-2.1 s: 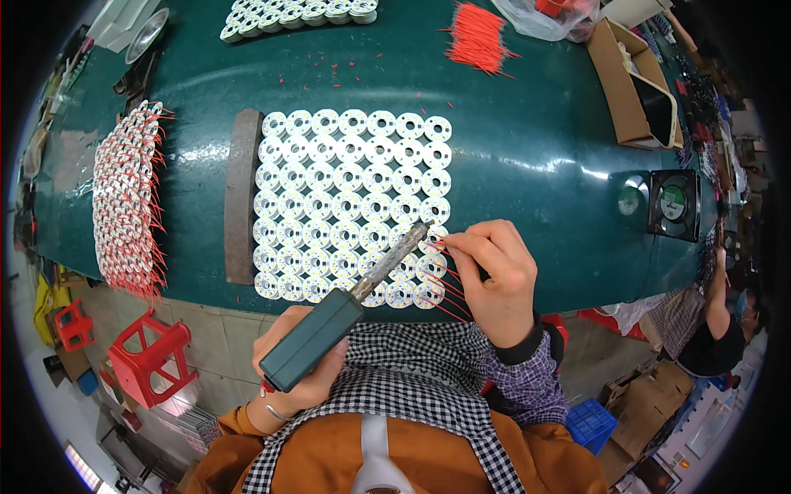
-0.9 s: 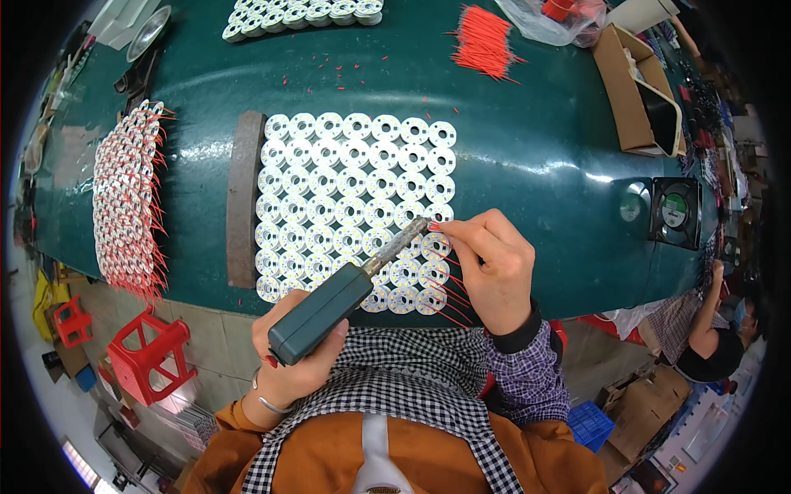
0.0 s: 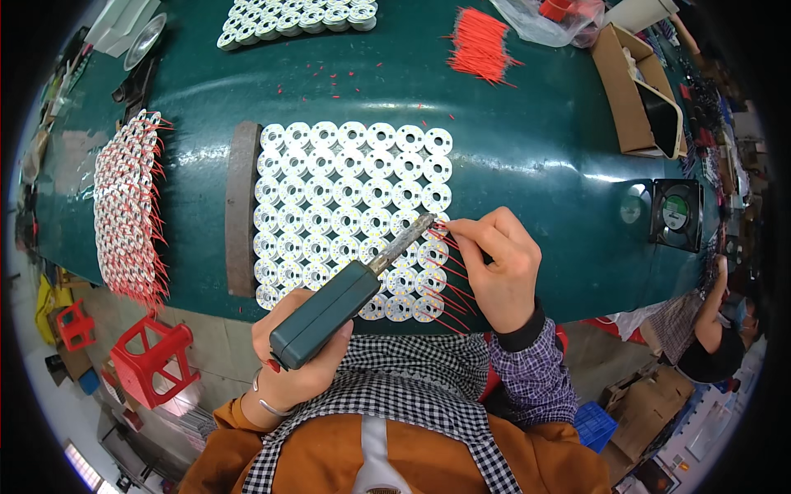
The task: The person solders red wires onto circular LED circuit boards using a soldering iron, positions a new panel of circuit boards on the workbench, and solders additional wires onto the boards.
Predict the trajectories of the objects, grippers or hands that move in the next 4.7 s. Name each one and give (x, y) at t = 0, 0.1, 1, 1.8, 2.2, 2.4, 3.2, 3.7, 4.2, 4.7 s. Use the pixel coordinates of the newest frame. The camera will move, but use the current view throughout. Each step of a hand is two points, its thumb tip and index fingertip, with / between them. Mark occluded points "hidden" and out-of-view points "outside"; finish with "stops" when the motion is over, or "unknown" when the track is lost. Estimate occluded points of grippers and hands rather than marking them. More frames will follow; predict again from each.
dark green soldering gun: (342, 295) (343, 295) (315, 307) (340, 276) (323, 281) (331, 277) (350, 267) (346, 268) (346, 263) (354, 257)
small bunch of red wires: (445, 226) (445, 226) (448, 217) (438, 207) (439, 206) (445, 201) (448, 196) stops
left hand: (345, 324)/(340, 309) (346, 324)/(341, 309) (322, 336)/(316, 312) (343, 310)/(337, 296) (330, 315)/(323, 295) (336, 313)/(330, 290) (350, 303)/(345, 287) (349, 304)/(344, 290) (352, 303)/(342, 286) (357, 294)/(349, 280)
right hand: (461, 235)/(459, 225) (461, 236)/(459, 226) (464, 224)/(465, 217) (454, 217)/(452, 208) (454, 216)/(451, 208) (458, 208)/(459, 201) (464, 210)/(464, 203) (463, 209)/(461, 203) (458, 204)/(461, 200) (456, 202)/(461, 201)

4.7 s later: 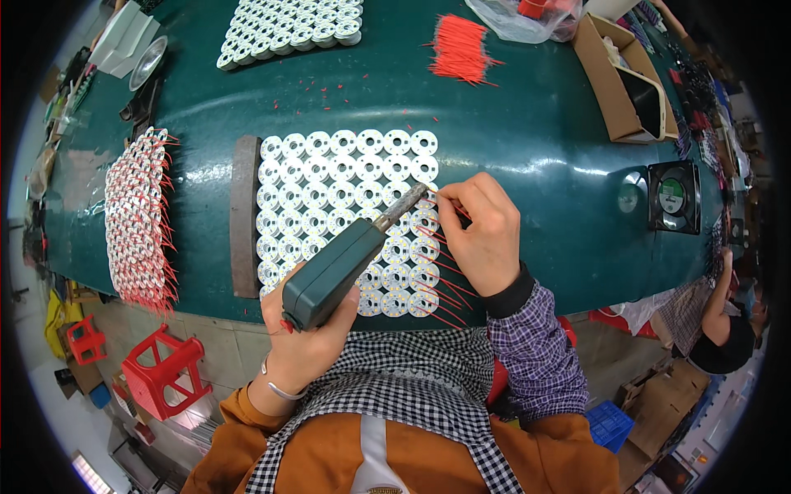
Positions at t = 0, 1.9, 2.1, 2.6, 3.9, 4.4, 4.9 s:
dark green soldering gun: (349, 256) (277, 280) (279, 276) (284, 266) (260, 277) (271, 281) (288, 318)
small bunch of red wires: (438, 194) (458, 294) (454, 287) (514, 280) (505, 269) (505, 275) (455, 186)
left hand: (353, 290)/(345, 278) (309, 312)/(291, 287) (310, 310)/(291, 284) (313, 298)/(302, 280) (297, 307)/(284, 287) (299, 313)/(275, 284) (307, 330)/(283, 295)
right hand: (446, 201)/(450, 199) (469, 303)/(473, 295) (463, 295)/(469, 293) (524, 291)/(530, 286) (528, 275)/(532, 266) (515, 277)/(521, 275) (470, 194)/(468, 186)

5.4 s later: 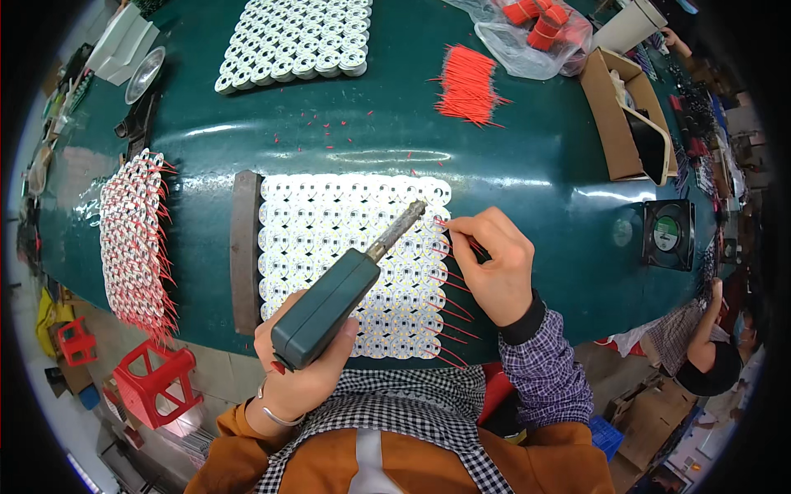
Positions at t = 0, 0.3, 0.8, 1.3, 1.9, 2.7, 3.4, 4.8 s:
dark green soldering gun: (342, 287) (353, 291) (355, 291) (332, 282) (358, 278) (331, 277) (359, 260) (250, 256)
small bunch of red wires: (445, 225) (443, 227) (457, 234) (472, 241) (447, 218) (448, 215) (442, 200) hidden
left hand: (352, 325)/(341, 307) (356, 324)/(349, 309) (356, 326)/(348, 316) (342, 321)/(331, 297) (362, 315)/(355, 297) (347, 318)/(336, 297) (363, 296)/(355, 282) (275, 292)/(254, 261)

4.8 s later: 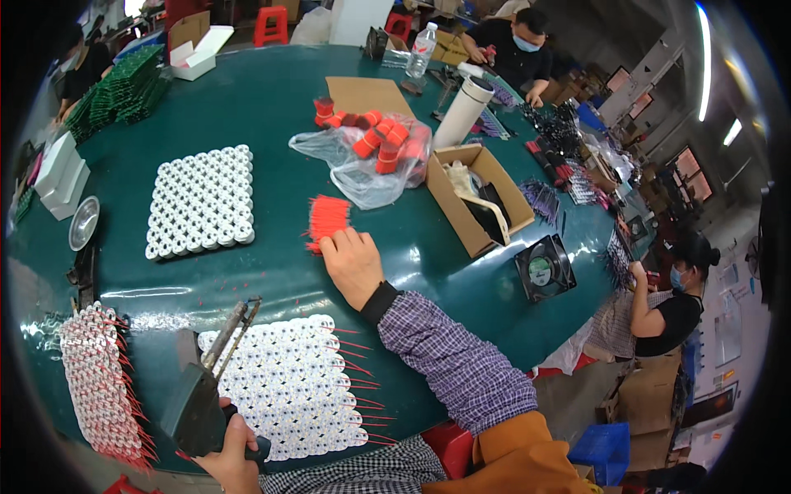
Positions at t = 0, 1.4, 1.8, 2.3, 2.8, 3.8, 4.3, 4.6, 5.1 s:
dark green soldering gun: (204, 393) (232, 387) (237, 385) (266, 370) (280, 374) (275, 377) (259, 373) (257, 377) (268, 379)
small bunch of red wires: hidden (349, 257) (365, 275) (338, 316) (333, 324) (331, 326) (346, 324) (312, 327) (314, 328)
left hand: (228, 417)/(207, 396) (261, 411)/(251, 403) (267, 411)/(255, 404) (287, 402)/(273, 391) (293, 399)/(282, 391) (289, 400)/(281, 392) (277, 400)/(268, 397) (273, 403)/(262, 399) (279, 404)/(269, 396)
right hand: (328, 254)/(330, 251) (359, 273)/(363, 278) (377, 281)/(379, 283) (348, 318)/(342, 312) (351, 331)/(342, 321) (350, 333)/(340, 322) (369, 329)/(357, 320) (334, 332)/(322, 324) (336, 333)/(324, 324)

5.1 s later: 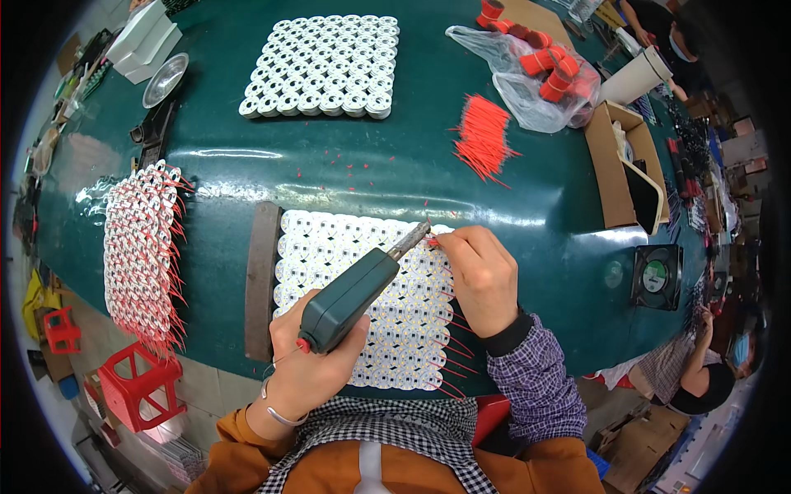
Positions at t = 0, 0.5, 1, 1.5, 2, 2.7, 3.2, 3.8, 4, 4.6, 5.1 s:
dark green soldering gun: (360, 288) (357, 288) (346, 291) (353, 296) (343, 301) (347, 314) (355, 318) (346, 317) (341, 312) (351, 315) (356, 315)
small bunch of red wires: (433, 241) (433, 241) (432, 246) (435, 246) (435, 247) (432, 261) (429, 261) (427, 259) (432, 263) (440, 266) (441, 266)
left hand: (363, 322)/(353, 309) (361, 323)/(351, 313) (352, 329)/(341, 316) (355, 331)/(343, 323) (351, 336)/(341, 323) (354, 349)/(344, 333) (359, 350)/(349, 340) (354, 349)/(345, 340) (348, 350)/(340, 333) (353, 346)/(346, 335) (357, 347)/(348, 339)
right hand: (455, 254)/(447, 240) (452, 255)/(447, 240) (453, 262)/(448, 245) (453, 262)/(449, 249) (453, 263)/(449, 249) (449, 272)/(444, 263) (450, 275)/(442, 261) (447, 273)/(440, 261) (450, 277)/(444, 264) (459, 280)/(456, 269) (459, 279)/(455, 268)

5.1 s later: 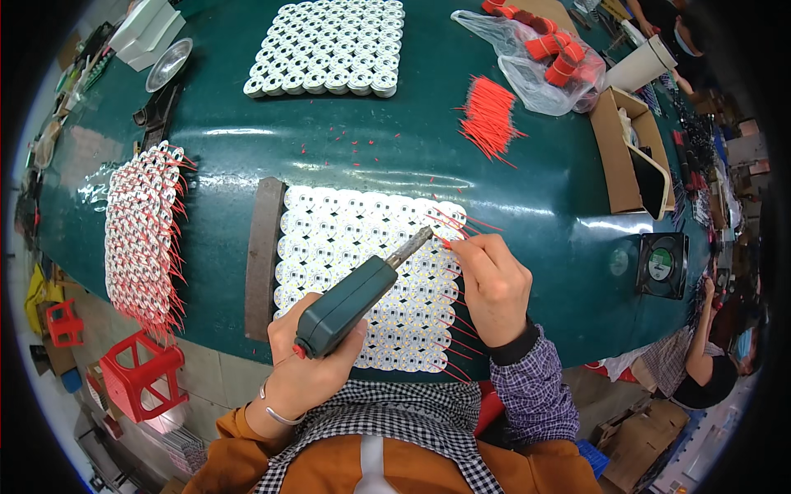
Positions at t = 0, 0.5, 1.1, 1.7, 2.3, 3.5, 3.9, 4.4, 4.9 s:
dark green soldering gun: (358, 293) (331, 290) (343, 303) (346, 302) (340, 299) (313, 308) (343, 318) (351, 321) (333, 325)
small bunch of red wires: (446, 245) (462, 252) (428, 247) (428, 248) (428, 245) (429, 261) (433, 268) stops
left hand: (359, 326)/(350, 318) (343, 327)/(332, 313) (347, 335)/(336, 322) (349, 333)/(336, 333) (349, 334)/(337, 322) (340, 351)/(332, 325) (353, 355)/(346, 340) (360, 352)/(352, 340) (348, 360)/(338, 341)
right hand: (464, 258)/(460, 246) (479, 268)/(476, 254) (447, 260)/(442, 250) (447, 260)/(443, 248) (448, 259)/(443, 247) (449, 276)/(444, 265) (453, 280)/(448, 269) unknown

